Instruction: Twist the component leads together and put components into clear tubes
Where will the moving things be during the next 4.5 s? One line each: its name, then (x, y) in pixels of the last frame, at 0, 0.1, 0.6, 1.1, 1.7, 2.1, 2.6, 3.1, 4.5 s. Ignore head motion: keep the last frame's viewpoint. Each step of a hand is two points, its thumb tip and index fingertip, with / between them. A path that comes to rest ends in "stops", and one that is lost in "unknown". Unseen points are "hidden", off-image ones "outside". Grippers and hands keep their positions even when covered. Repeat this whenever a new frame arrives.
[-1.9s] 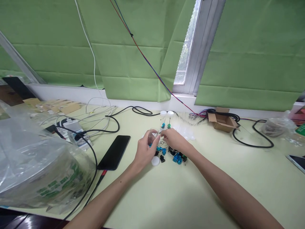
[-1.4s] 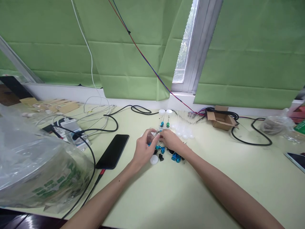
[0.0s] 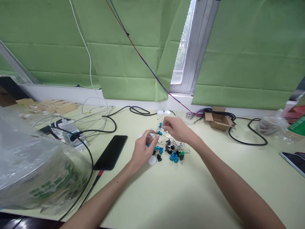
clear plastic tube: (150, 138) (150, 138) (153, 140) (154, 140) (152, 139) (146, 135) (141, 132) (139, 132) (154, 139)
white tube cap: (152, 160) (152, 160) (152, 160) (152, 160) (152, 160) (152, 160) (152, 159) (152, 160) (160, 128)
blue component with metal lead: hidden hidden hidden (151, 146) (149, 146) (148, 143) (147, 140) (143, 138) hidden
left hand: (158, 137)/(156, 135) (158, 137)/(157, 135) (162, 140)/(160, 136) (162, 141)/(161, 137) (160, 138)/(158, 136) (154, 132)/(153, 131) (149, 129)/(144, 126) (144, 126)/(142, 129) (163, 140)/(162, 137)
right hand: (166, 127)/(165, 130) (168, 124)/(168, 127) (167, 131)/(167, 135) (165, 132)/(166, 136) (165, 128)/(163, 133) (158, 140)/(156, 141) (153, 163)/(155, 157) (154, 167)/(154, 160) (158, 130)/(158, 129)

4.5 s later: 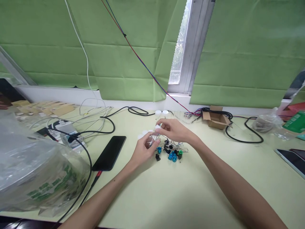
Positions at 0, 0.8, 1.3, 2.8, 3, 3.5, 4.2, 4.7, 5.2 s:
left hand: (161, 140)/(160, 137) (162, 143)/(162, 143) (162, 143)/(162, 142) (161, 145)/(160, 144) (161, 145)/(160, 144) (158, 144)/(156, 148) (158, 144)/(158, 145) stops
right hand: (156, 130)/(156, 129) (156, 132)/(161, 137) (158, 132)/(162, 137) (159, 135)/(164, 138) (159, 134)/(163, 139) (153, 137)/(159, 137) (154, 136)/(159, 137) stops

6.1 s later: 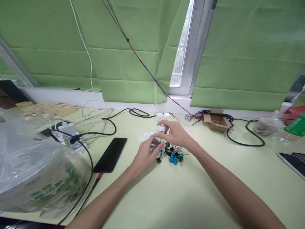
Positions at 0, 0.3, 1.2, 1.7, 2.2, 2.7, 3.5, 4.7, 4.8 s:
clear plastic tube: (159, 136) (165, 127) (152, 121) (151, 124) (154, 126) stops
white tube cap: (161, 128) (167, 120) (153, 115) (151, 117) hidden hidden (154, 117) stops
blue component with metal lead: (157, 144) (163, 133) (152, 124) (151, 127) (155, 130) stops
left hand: (163, 144)/(161, 137) (159, 141)/(158, 138) (155, 138)/(157, 140) (156, 139)/(157, 142) (154, 138)/(153, 137) (155, 140)/(155, 139) (155, 141)/(157, 142) (162, 154)/(164, 154) (162, 156)/(164, 154)
right hand: (157, 134)/(158, 129) (163, 126)/(161, 118) (153, 120)/(150, 113) (153, 124)/(149, 121) (154, 124)/(151, 120) (155, 122)/(150, 118) (173, 138)/(169, 136) (165, 156)/(163, 150) (165, 158)/(162, 151)

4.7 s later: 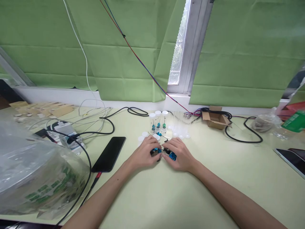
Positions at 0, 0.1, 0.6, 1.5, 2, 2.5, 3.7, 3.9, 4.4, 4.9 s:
blue component with metal lead: (155, 149) (155, 149) (155, 149) (155, 149) (157, 139) (154, 137) (153, 140) stops
left hand: (160, 153)/(162, 152) (160, 154)/(162, 152) (160, 151)/(164, 149) (163, 152)/(162, 154) (160, 141)/(160, 141) (154, 134)/(154, 137) stops
right hand: (164, 155)/(162, 148) (164, 156)/(161, 149) (165, 153)/(160, 147) (167, 149)/(162, 146) (167, 148)/(162, 145) (164, 152)/(160, 153) (164, 148)/(161, 149) (164, 147)/(161, 149) (163, 147)/(161, 148) (166, 145)/(163, 145)

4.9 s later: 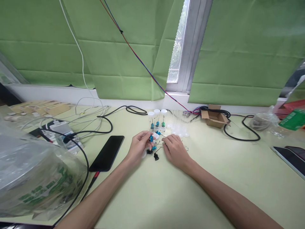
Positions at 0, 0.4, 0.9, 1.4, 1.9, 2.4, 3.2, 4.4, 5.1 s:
left hand: (154, 132)/(154, 135) (152, 132)/(153, 136) (154, 132)/(156, 137) (153, 131)/(154, 137) (153, 131)/(154, 138) (153, 131)/(154, 138) (151, 131)/(154, 138) (152, 131)/(154, 138) (160, 142)/(159, 140)
right hand: (165, 143)/(162, 144) (171, 136)/(169, 137) (166, 138)/(164, 141) (162, 141)/(162, 145) (163, 140)/(160, 144) (165, 139)/(160, 140) (165, 134)/(162, 137) (164, 130)/(158, 129) (163, 126)/(160, 124)

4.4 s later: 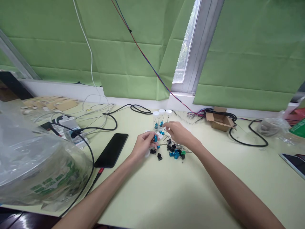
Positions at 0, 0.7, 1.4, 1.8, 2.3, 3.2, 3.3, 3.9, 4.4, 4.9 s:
blue component with metal lead: (156, 138) (159, 140) (160, 141) (161, 141) (162, 143) (158, 140) stops
left hand: (157, 130)/(159, 137) (164, 142)/(163, 140) (164, 142)/(164, 141) (164, 143)/(164, 141) (168, 146)/(166, 145) (165, 141)/(163, 141) stops
right hand: (169, 130)/(162, 129) (168, 125)/(165, 124) (168, 127)/(164, 125) (167, 127)/(163, 126) (165, 128)/(162, 127) (170, 134)/(169, 138) (170, 138)/(169, 142) (168, 142)/(167, 144) stops

